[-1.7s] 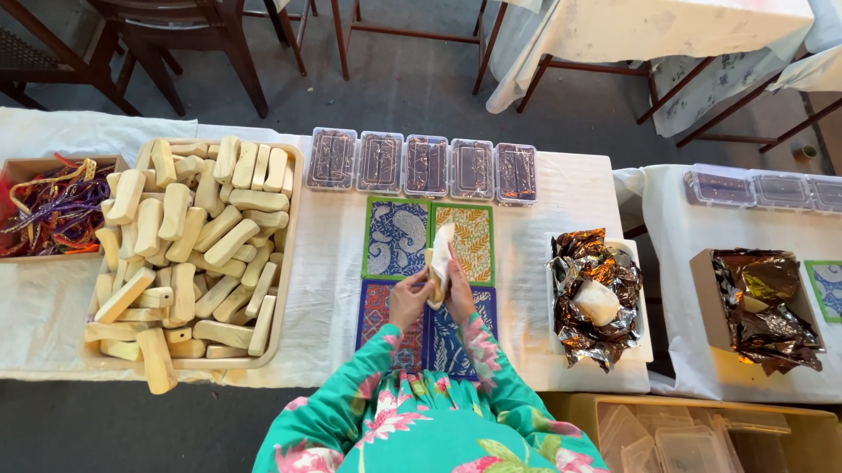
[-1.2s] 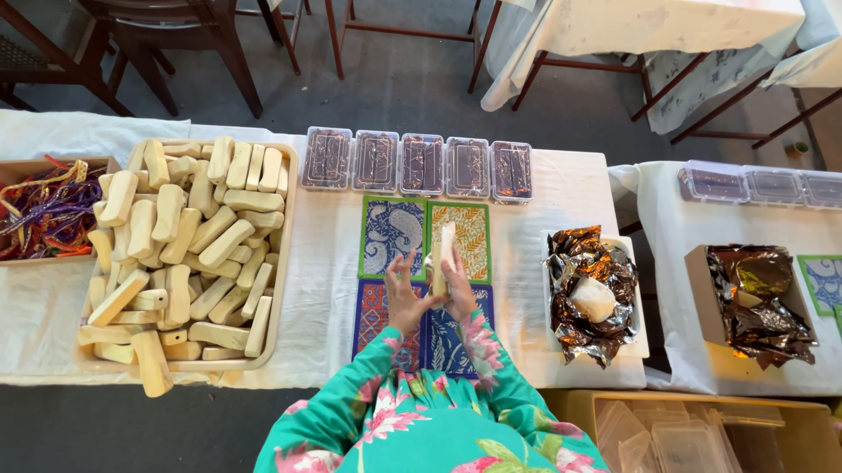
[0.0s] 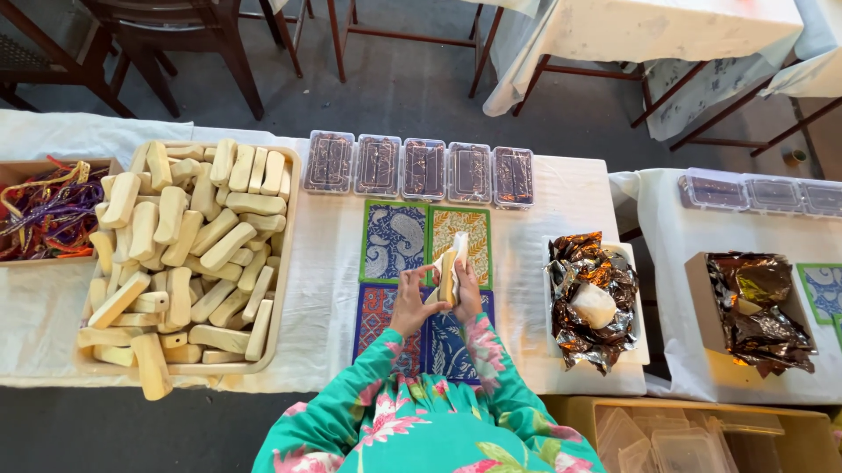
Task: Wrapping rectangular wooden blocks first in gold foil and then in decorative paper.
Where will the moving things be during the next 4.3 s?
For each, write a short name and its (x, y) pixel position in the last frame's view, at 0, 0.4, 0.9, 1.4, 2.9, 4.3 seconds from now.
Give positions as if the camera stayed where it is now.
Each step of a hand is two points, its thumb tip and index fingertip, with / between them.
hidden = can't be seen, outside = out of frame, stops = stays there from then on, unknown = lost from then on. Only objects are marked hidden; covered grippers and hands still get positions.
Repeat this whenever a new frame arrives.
pale wooden block: (447, 277) (423, 269) (437, 279) (414, 278) stops
pale wooden block: (440, 293) (440, 293) (440, 293) (446, 284) (436, 271) (435, 282)
white wiping cloth: (459, 250) (433, 262) (469, 266) (472, 270) (446, 256) (445, 270)
left hand: (452, 306)/(430, 265) (439, 292)/(411, 243) (425, 298)/(417, 280) (440, 312)/(436, 284) (431, 281)/(421, 250) (437, 293)/(418, 260)
right hand: (459, 259)/(452, 256) (436, 272)/(431, 268) (478, 263)/(472, 258) (495, 263)/(476, 253) (455, 266)/(448, 269) (454, 277)/(456, 276)

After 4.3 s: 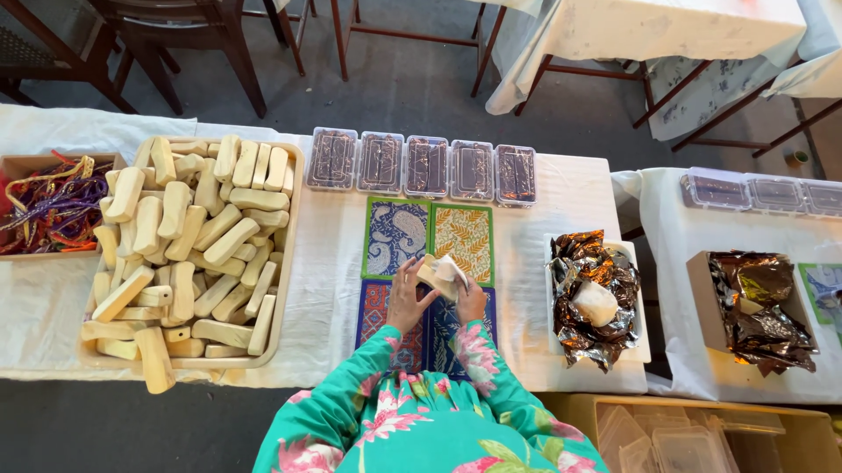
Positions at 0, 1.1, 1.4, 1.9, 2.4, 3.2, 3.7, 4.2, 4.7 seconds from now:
pale wooden block: (416, 275) (416, 275) (416, 275) (417, 274) (419, 272) (429, 262) (428, 258) (431, 265) (434, 266)
pale wooden block: (438, 280) (427, 284) (439, 275) (447, 275) (447, 277) (462, 261) (456, 264) (449, 268) (443, 274)
white wiping cloth: (447, 268) (307, 270) (310, 271) (314, 280) stops
left hand: (439, 291)/(421, 257) (339, 281)/(333, 265) (313, 297)/(311, 273) (404, 290)/(402, 273) (418, 292)/(403, 259) (403, 264)/(419, 270) (424, 272)/(424, 255) (429, 270)/(422, 258) (432, 273)/(429, 260)
right hand: (457, 275)/(459, 273) (433, 305)/(435, 273) (445, 298)/(453, 272) (440, 288)/(457, 271) (444, 285)/(449, 271) (469, 264)/(456, 253) (461, 264)/(453, 255) (452, 267)/(451, 256) (442, 273)/(446, 264)

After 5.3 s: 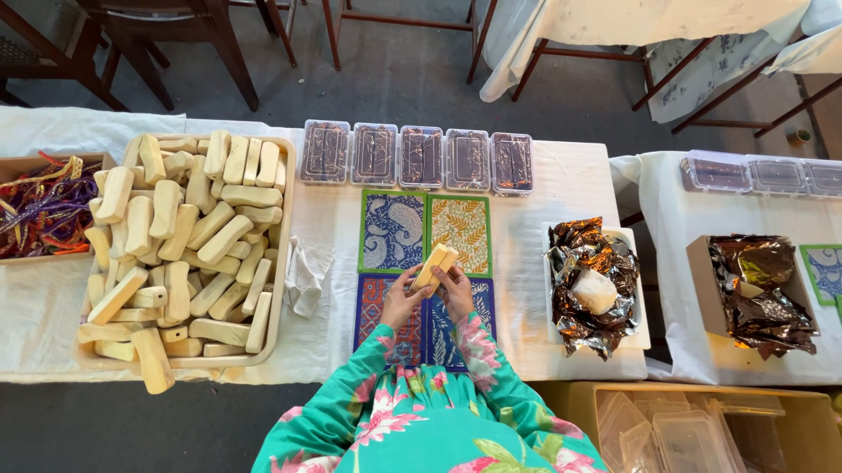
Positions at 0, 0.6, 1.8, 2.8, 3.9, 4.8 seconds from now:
pale wooden block: (441, 271) (430, 279) (426, 274) (429, 259) stops
left hand: (431, 288)/(421, 264) (415, 283)/(422, 261) (415, 279)/(418, 258) (417, 270)/(409, 235) (418, 286)/(415, 269) (417, 285)/(415, 273)
right hand: (438, 267)/(437, 261) (439, 285)/(439, 263) (436, 286)/(434, 258) (438, 268)/(443, 237) (566, 258)/(576, 254) (562, 278)/(567, 275)

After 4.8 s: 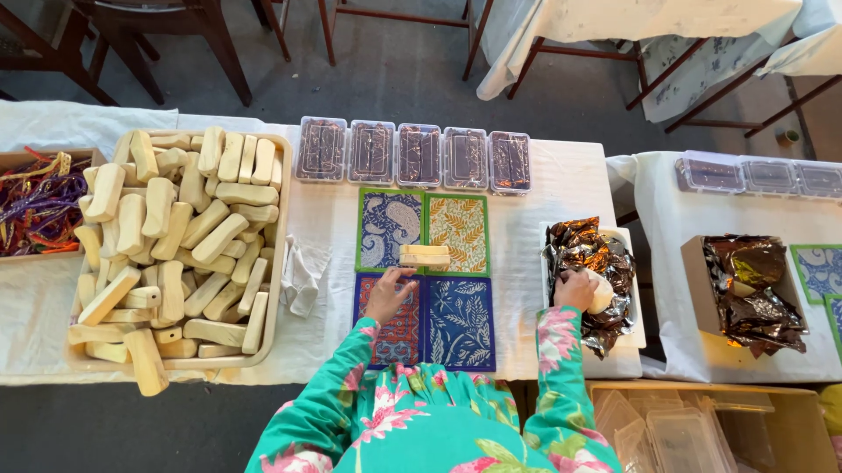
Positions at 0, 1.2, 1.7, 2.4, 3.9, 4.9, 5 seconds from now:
gold and silver foil sheet: hidden (593, 253) (612, 262) (619, 264) (456, 232) (448, 259) (441, 269)
left hand: (416, 284)/(414, 271) (405, 286)/(405, 276) (405, 284)/(405, 274) (405, 285)/(405, 275) (381, 226)/(376, 217) (420, 226)/(415, 209) (433, 238)/(438, 227)
right hand: (559, 276)/(564, 273) (583, 256)/(606, 254) (617, 258)/(624, 267) (651, 250)/(652, 259) (478, 233)/(479, 229) (461, 232)/(459, 224) (450, 242)/(446, 230)

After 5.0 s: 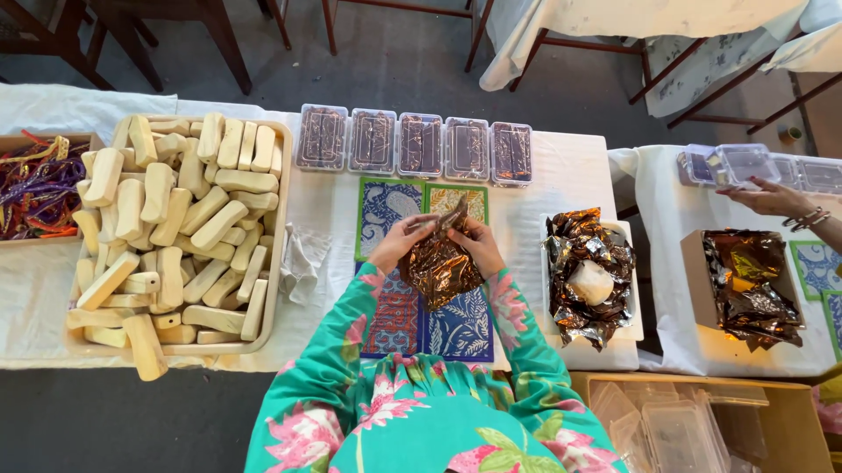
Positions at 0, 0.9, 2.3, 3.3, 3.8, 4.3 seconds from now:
gold and silver foil sheet: (441, 260) (443, 232) (430, 272) (421, 258) (429, 250) (430, 243)
left hand: (432, 229)/(437, 218) (430, 284)/(425, 272) (403, 218)/(399, 220) (402, 213)/(394, 202) (409, 257)/(390, 230) (413, 245)/(405, 226)
right hand: (449, 233)/(445, 221) (463, 241)/(461, 224) (453, 245)/(472, 210) (456, 237)/(454, 233) (474, 219)/(473, 207) (444, 253)/(453, 231)

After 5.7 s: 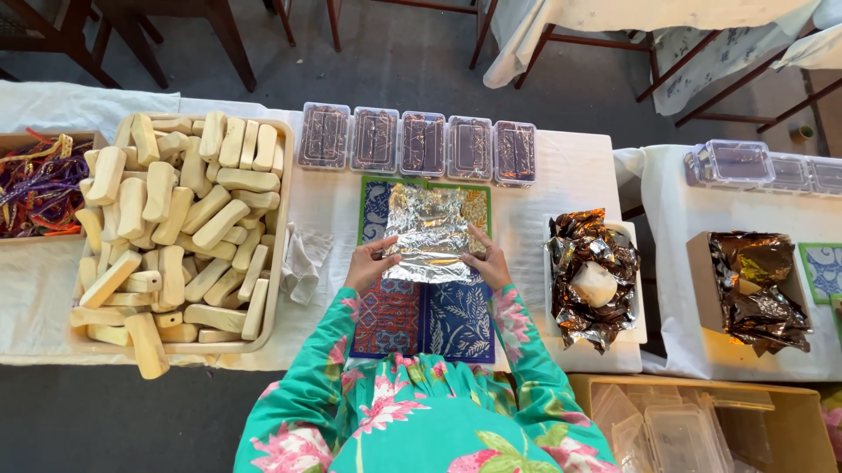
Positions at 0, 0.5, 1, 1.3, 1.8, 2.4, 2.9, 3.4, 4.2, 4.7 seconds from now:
pale wooden block: hidden hidden hidden (502, 208) (435, 261) stops
pale wooden block: hidden hidden hidden (494, 213) (434, 270) stops
gold and silver foil sheet: (428, 234) (407, 226) (411, 235) (424, 249) (436, 244) stops
left hand: (400, 257)/(397, 236) (383, 253)/(374, 231) (389, 259)/(382, 237) (402, 271)/(398, 248) (419, 276)/(408, 238) (413, 278)/(406, 236) (418, 285)/(415, 247) (417, 282)/(418, 239) (412, 286)/(412, 279) (415, 278)/(413, 271)
right hand: (462, 256)/(470, 223) (445, 261)/(450, 221) (444, 261)/(442, 234) (495, 235)/(510, 220) (448, 280)/(448, 254) (443, 279)/(443, 252) (439, 285)/(436, 257) (440, 285)/(442, 254) (432, 289)/(441, 249) (443, 282)/(442, 259)

